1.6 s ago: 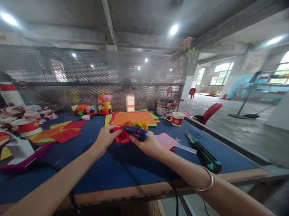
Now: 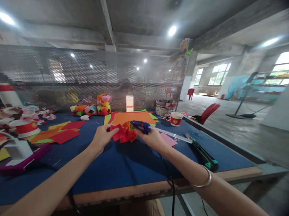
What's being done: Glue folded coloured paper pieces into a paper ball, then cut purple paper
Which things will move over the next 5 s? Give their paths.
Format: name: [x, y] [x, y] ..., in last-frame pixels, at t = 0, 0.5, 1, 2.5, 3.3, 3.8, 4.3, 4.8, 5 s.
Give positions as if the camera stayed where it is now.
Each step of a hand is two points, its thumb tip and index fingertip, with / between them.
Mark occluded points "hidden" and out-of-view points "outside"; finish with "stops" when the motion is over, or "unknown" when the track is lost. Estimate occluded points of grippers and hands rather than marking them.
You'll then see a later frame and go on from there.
blue hot glue gun: [142, 127] [168, 125] [169, 129] [175, 129] stops
pink paper sheet: [168, 140] [168, 140] [168, 140] [164, 131] stops
left hand: [122, 128]/[119, 129] [123, 129]/[121, 130] [124, 130]/[121, 130] [123, 130]/[122, 130] [125, 131]/[123, 130] [126, 131]/[123, 131] [127, 132]/[122, 132] [126, 134]/[123, 133] [124, 134]/[122, 134]
right hand: [134, 130]/[132, 127] [159, 128]/[161, 131] [160, 134]/[162, 135] [168, 134]/[174, 137] [168, 129]/[178, 137] [179, 136]/[182, 136] [137, 126]/[145, 137] [128, 133]/[120, 130] [130, 134]/[119, 134]

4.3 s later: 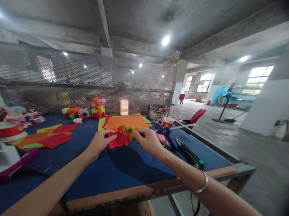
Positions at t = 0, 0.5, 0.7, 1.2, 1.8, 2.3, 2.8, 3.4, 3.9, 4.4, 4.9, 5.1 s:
folded red paper piece: [113, 140] [113, 141] [113, 141] [115, 144] [116, 146] [116, 147] [115, 146] [116, 147] [116, 149] [111, 141] stops
left hand: [122, 137]/[117, 136] [121, 138]/[118, 137] [120, 138]/[117, 138] [122, 141]/[122, 140] [121, 142]/[121, 142] [121, 143]/[121, 142] [119, 140]/[120, 140] [121, 139]/[121, 142] [119, 141]/[118, 145] [116, 133]/[113, 135] stops
right hand: [132, 131]/[140, 141] [123, 137]/[116, 134] [125, 138]/[115, 138] [118, 136]/[124, 140] [121, 139]/[121, 142] [121, 139]/[123, 143] [120, 141]/[122, 146] [124, 143]/[126, 145] [122, 145]/[125, 148] [130, 132]/[125, 132] [127, 134]/[123, 134] [126, 137]/[122, 135]

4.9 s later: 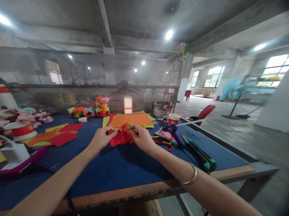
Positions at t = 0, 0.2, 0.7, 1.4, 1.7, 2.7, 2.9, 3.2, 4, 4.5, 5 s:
chain of folded coloured paper pieces: [126, 133] [126, 132] [127, 132] [126, 130] [127, 129] [129, 123] [131, 124] [132, 123] [129, 125] [130, 123] [129, 123]
folded red paper piece: [115, 139] [115, 139] [115, 139] [115, 140] [117, 142] [124, 152] [124, 152] [130, 162] stops
left hand: [120, 132]/[117, 134] [120, 132]/[117, 133] [122, 131]/[117, 133] [122, 133]/[118, 134] [120, 135]/[120, 136] [127, 135]/[123, 142] [127, 139]/[121, 146] [125, 136]/[119, 144] [121, 129]/[113, 140] [123, 134]/[124, 133] [123, 132]/[126, 132]
right hand: [131, 131]/[127, 131] [130, 134]/[125, 133] [130, 130]/[127, 131] [129, 137]/[123, 135] [129, 133]/[124, 136] [123, 137]/[128, 142] [123, 139]/[128, 145] [120, 138]/[127, 144] [130, 132]/[126, 134] [125, 125]/[126, 136] [123, 124]/[121, 143]

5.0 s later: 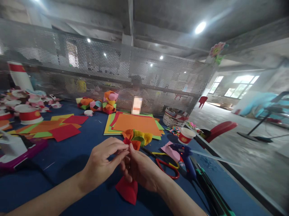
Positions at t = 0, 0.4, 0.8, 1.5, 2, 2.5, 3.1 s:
left hand: [126, 149]/[129, 151] [126, 149]/[128, 156] [121, 144]/[123, 150] [123, 146]/[127, 151] [125, 148]/[129, 149] [125, 149]/[127, 154] [119, 144]/[119, 154]
right hand: [128, 140]/[121, 160] [130, 141]/[120, 163] [130, 141]/[118, 160] [128, 144]/[119, 159] [129, 142]/[120, 157] [128, 143]/[123, 155] [128, 142]/[123, 151]

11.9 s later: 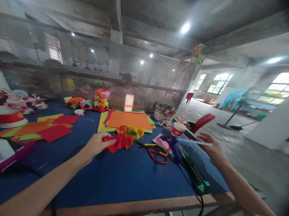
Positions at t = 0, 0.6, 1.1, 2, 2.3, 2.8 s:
folded red paper piece: [112, 143] [114, 144] [110, 138] stops
left hand: [118, 141]/[113, 142] [117, 140]/[115, 143] [116, 136]/[113, 139] [116, 135]/[116, 131] [113, 129]/[120, 131] [120, 139]/[117, 133]
right hand: [195, 137]/[197, 134] [122, 145]/[124, 142] [135, 131]/[135, 133] [134, 133]/[127, 128] [132, 134]/[127, 129] [132, 134]/[134, 131]

